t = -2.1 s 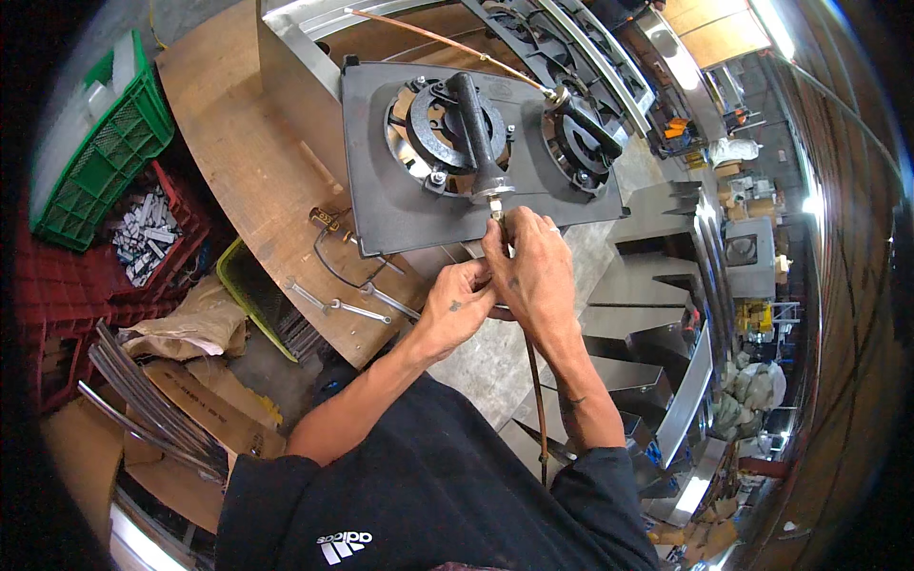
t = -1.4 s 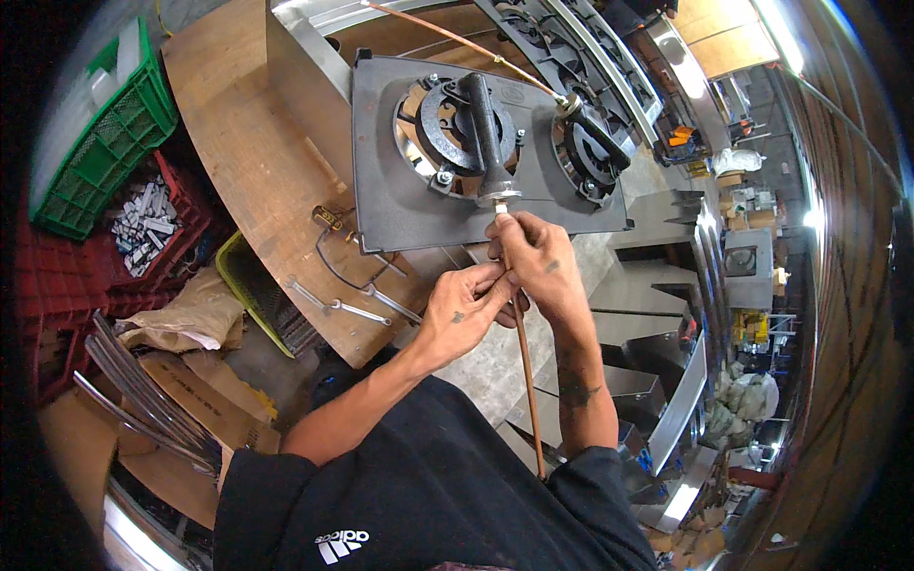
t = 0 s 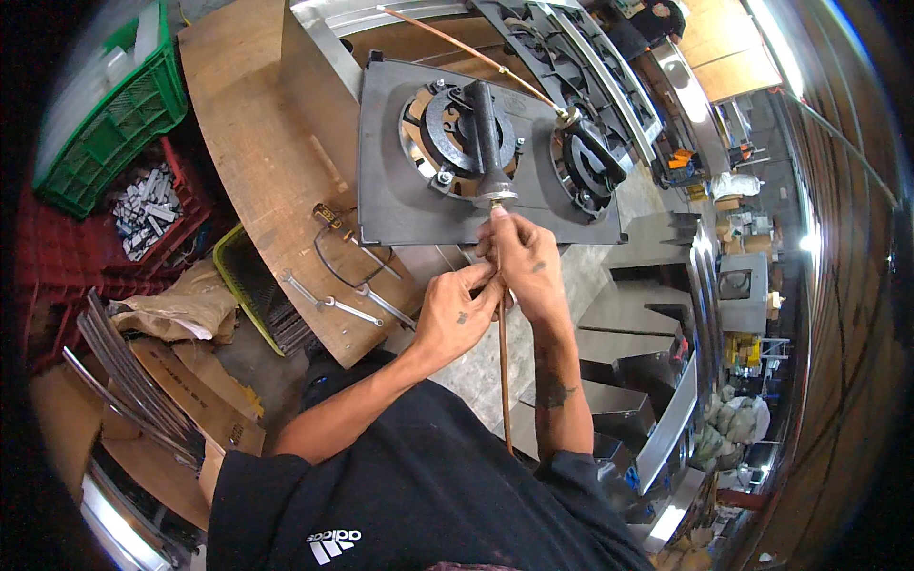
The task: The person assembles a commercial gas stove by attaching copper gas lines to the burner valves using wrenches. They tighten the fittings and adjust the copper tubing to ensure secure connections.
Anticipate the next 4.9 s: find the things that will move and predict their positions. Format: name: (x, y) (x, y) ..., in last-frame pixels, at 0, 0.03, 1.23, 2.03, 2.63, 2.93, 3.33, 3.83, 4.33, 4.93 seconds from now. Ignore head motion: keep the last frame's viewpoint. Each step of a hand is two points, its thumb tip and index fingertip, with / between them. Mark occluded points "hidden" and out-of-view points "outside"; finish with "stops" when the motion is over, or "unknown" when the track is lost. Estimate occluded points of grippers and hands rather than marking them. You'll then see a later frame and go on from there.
right hand: (496, 210)/(482, 235) (500, 207)/(480, 233) (499, 200)/(477, 226) (506, 196)/(484, 223) (496, 203)/(492, 223) (494, 205)/(483, 228) (498, 200)/(476, 228) (496, 207)/(484, 228) (494, 206)/(494, 228) (485, 204)/(498, 220)

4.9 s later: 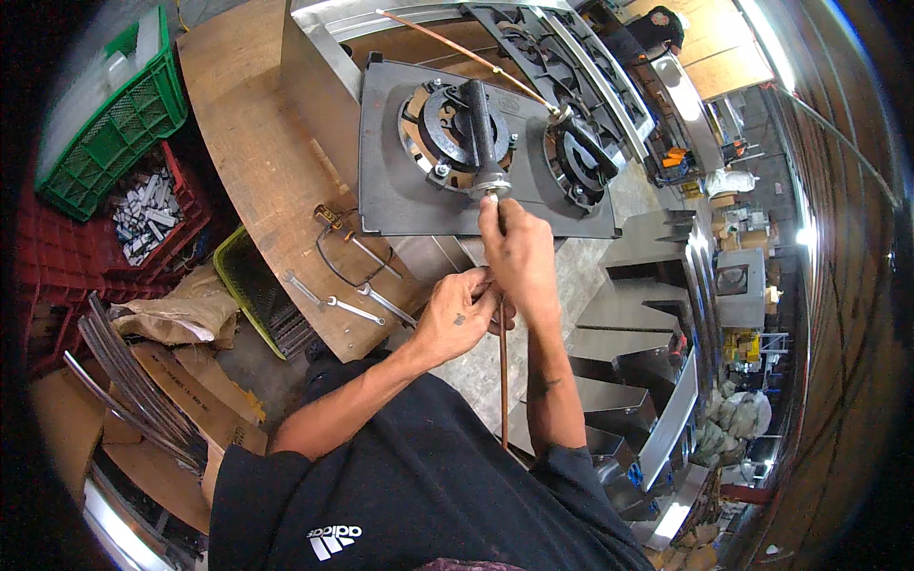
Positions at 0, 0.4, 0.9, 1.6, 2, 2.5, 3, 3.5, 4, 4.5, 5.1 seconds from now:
dark gray two-burner stove top: (484, 153) (484, 153) (489, 154) (494, 190) (485, 189) stops
long copper tube with brass nut: (503, 331) (504, 333) (499, 334) (543, 384) (538, 371) (545, 387) (540, 370) (541, 375) (541, 375) (539, 365) (541, 361)
left hand: (505, 281)/(509, 290) (506, 281)/(512, 294) (374, 170)/(369, 180) (388, 253)/(381, 241) (480, 354)/(472, 342) (544, 380)/(550, 367) (552, 378)/(548, 380) stops
right hand: (482, 203)/(495, 219) (489, 204)/(485, 231) (485, 206)/(489, 228) (509, 268)/(517, 282) (511, 266)/(511, 281) (509, 266)/(524, 274) (513, 263)/(520, 270) (506, 266)/(525, 271) (506, 262)/(521, 268) (508, 259)/(519, 269) (513, 252)/(506, 278)

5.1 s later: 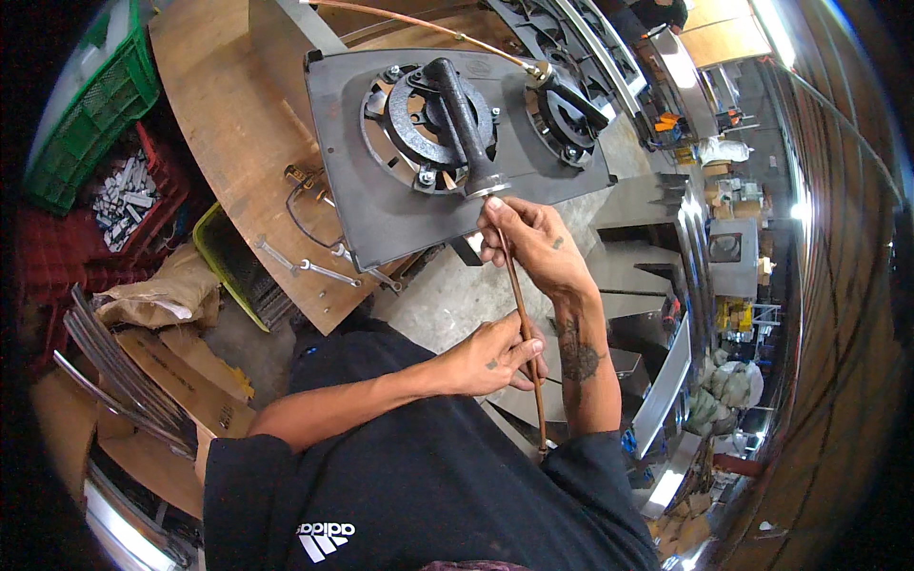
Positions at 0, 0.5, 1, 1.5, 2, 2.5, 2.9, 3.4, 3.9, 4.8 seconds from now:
large silver wrench: (371, 270) (371, 270) (371, 270) (371, 270) (371, 270) (371, 270) (371, 270) (371, 270) (375, 266) (387, 302)
small silver wrench: (278, 256) (278, 256) (278, 256) (278, 256) (278, 256) (278, 256) (278, 256) (278, 256) (270, 259) (243, 276)
left hand: (540, 343)/(537, 345) (538, 342)/(533, 348) (533, 341)/(533, 348) (538, 344)/(536, 347) (538, 345)/(534, 354) (547, 344)/(542, 348) (405, 336)/(398, 339) (270, 247)/(265, 227) (265, 244)/(252, 245) (241, 235)/(229, 225)
right hand: (490, 200)/(483, 229) (480, 209)/(503, 218) (481, 212)/(503, 217) (491, 199)/(479, 224) (481, 209)/(502, 222) (490, 219)/(499, 215) (454, 417)/(448, 384) (400, 297)/(412, 296) (406, 270)/(402, 271) (432, 301)/(427, 301)

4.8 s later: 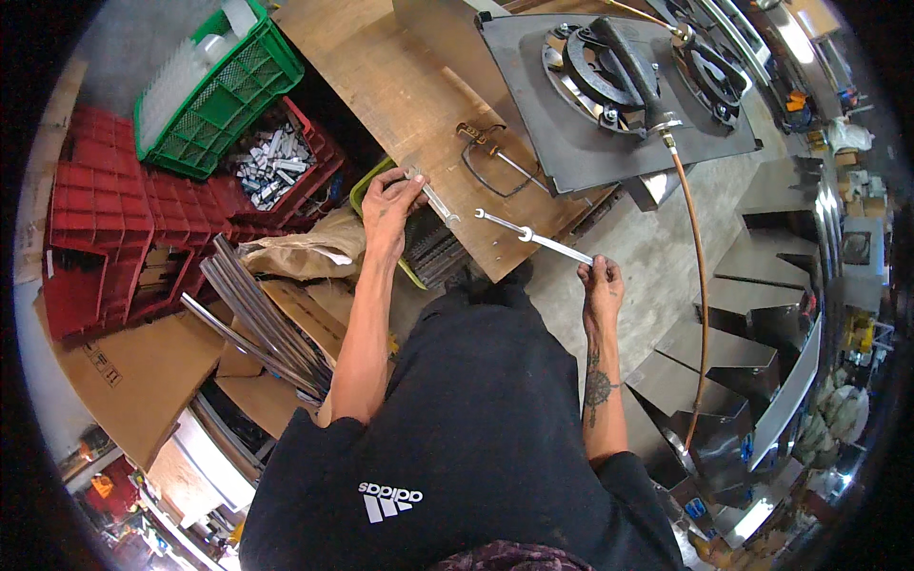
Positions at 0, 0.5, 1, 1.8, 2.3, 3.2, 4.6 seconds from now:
large silver wrench: (561, 248) (558, 253) (622, 293) (649, 311) (641, 296) (770, 124) (704, 105)
small silver wrench: (434, 198) (448, 204) (548, 173) (667, 141) (660, 135) (646, 139) (645, 135)
left hand: (419, 177)/(404, 171) (428, 178)/(409, 178) (493, 190)/(492, 172) (625, 149)/(625, 135) (628, 150)/(615, 144) (618, 155)/(620, 146) (618, 164)/(623, 149)
right hand: (600, 257)/(595, 257) (594, 258)/(589, 259) (619, 274)/(615, 273) (614, 297)/(618, 296) (612, 287)/(611, 282) (843, 98)/(808, 75) (719, 70)/(722, 79)

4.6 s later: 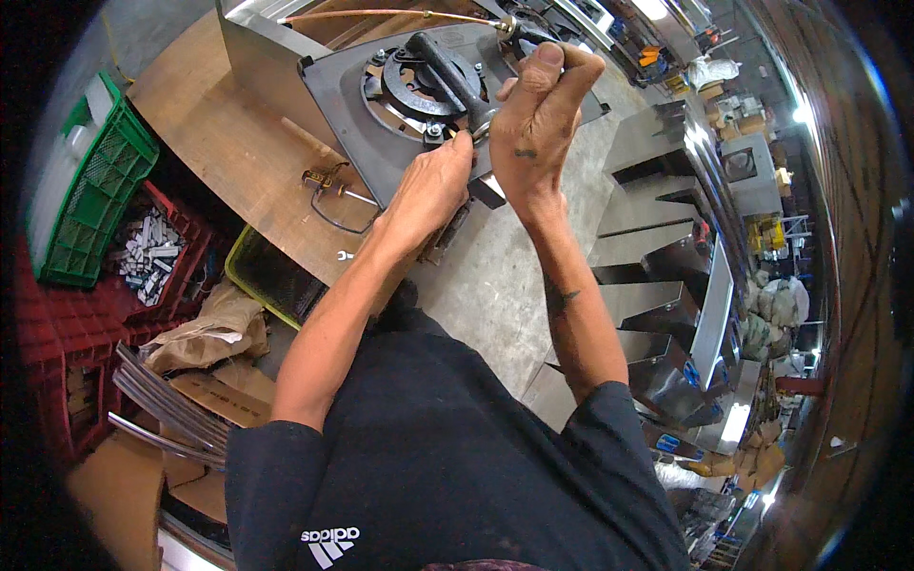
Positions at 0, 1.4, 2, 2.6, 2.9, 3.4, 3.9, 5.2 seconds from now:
large silver wrench: (511, 97) (537, 103) (542, 115) (555, 115) (546, 119) (554, 121) (550, 119) (544, 131)
left hand: (456, 172)/(458, 157) (463, 164)/(453, 157) (475, 161)/(448, 179) (473, 157)/(443, 180) (470, 160)/(448, 181) (470, 167)/(450, 183) (465, 168)/(441, 186) (468, 175)/(456, 184)
right hand: (528, 55)/(536, 63) (504, 108)/(553, 106) (515, 87)/(553, 111) (528, 133)/(551, 116) (525, 134)/(550, 117) (523, 143)/(551, 125) (518, 142)/(546, 124) (514, 155)/(544, 134)

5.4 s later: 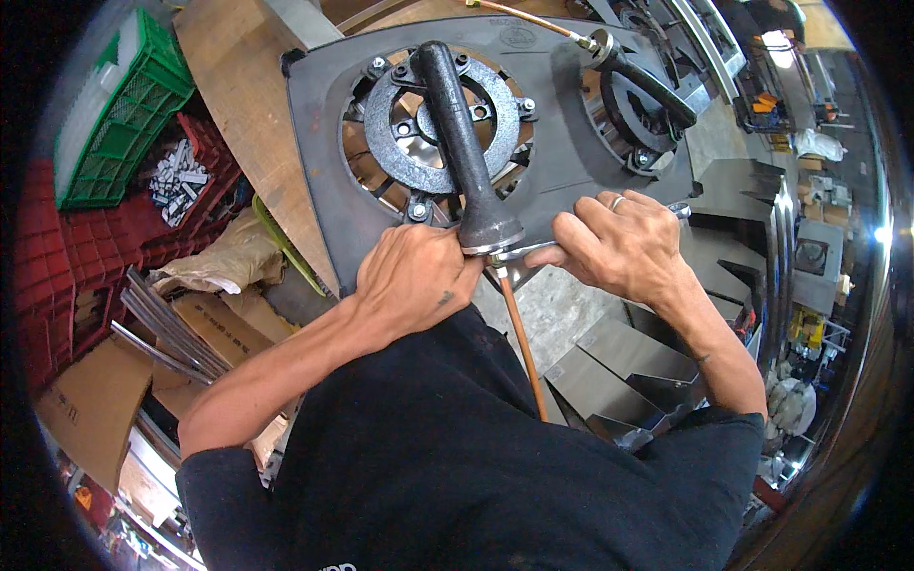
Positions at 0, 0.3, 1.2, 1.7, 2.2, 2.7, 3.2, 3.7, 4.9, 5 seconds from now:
large silver wrench: (588, 234) (585, 234) (572, 232) (565, 232) (574, 228) (576, 224) (566, 234) (551, 237) (606, 231) (605, 229)
left hand: (469, 255)/(452, 259) (468, 257)/(450, 262) (467, 259)/(451, 264) (468, 255)/(451, 262) (465, 243)/(432, 252) (463, 244)/(431, 252) (460, 254)/(446, 259) (462, 256)/(447, 261) (474, 232)/(437, 237) (474, 234)/(439, 238)
right hand: (533, 255)/(585, 242) (530, 255)/(583, 241) (520, 256)/(571, 239) (513, 254)/(564, 237) (520, 248)/(564, 235) (525, 250)/(565, 230) (511, 258)/(561, 241) (500, 264)/(547, 241) (534, 250)/(591, 232) (531, 252)/(587, 233)

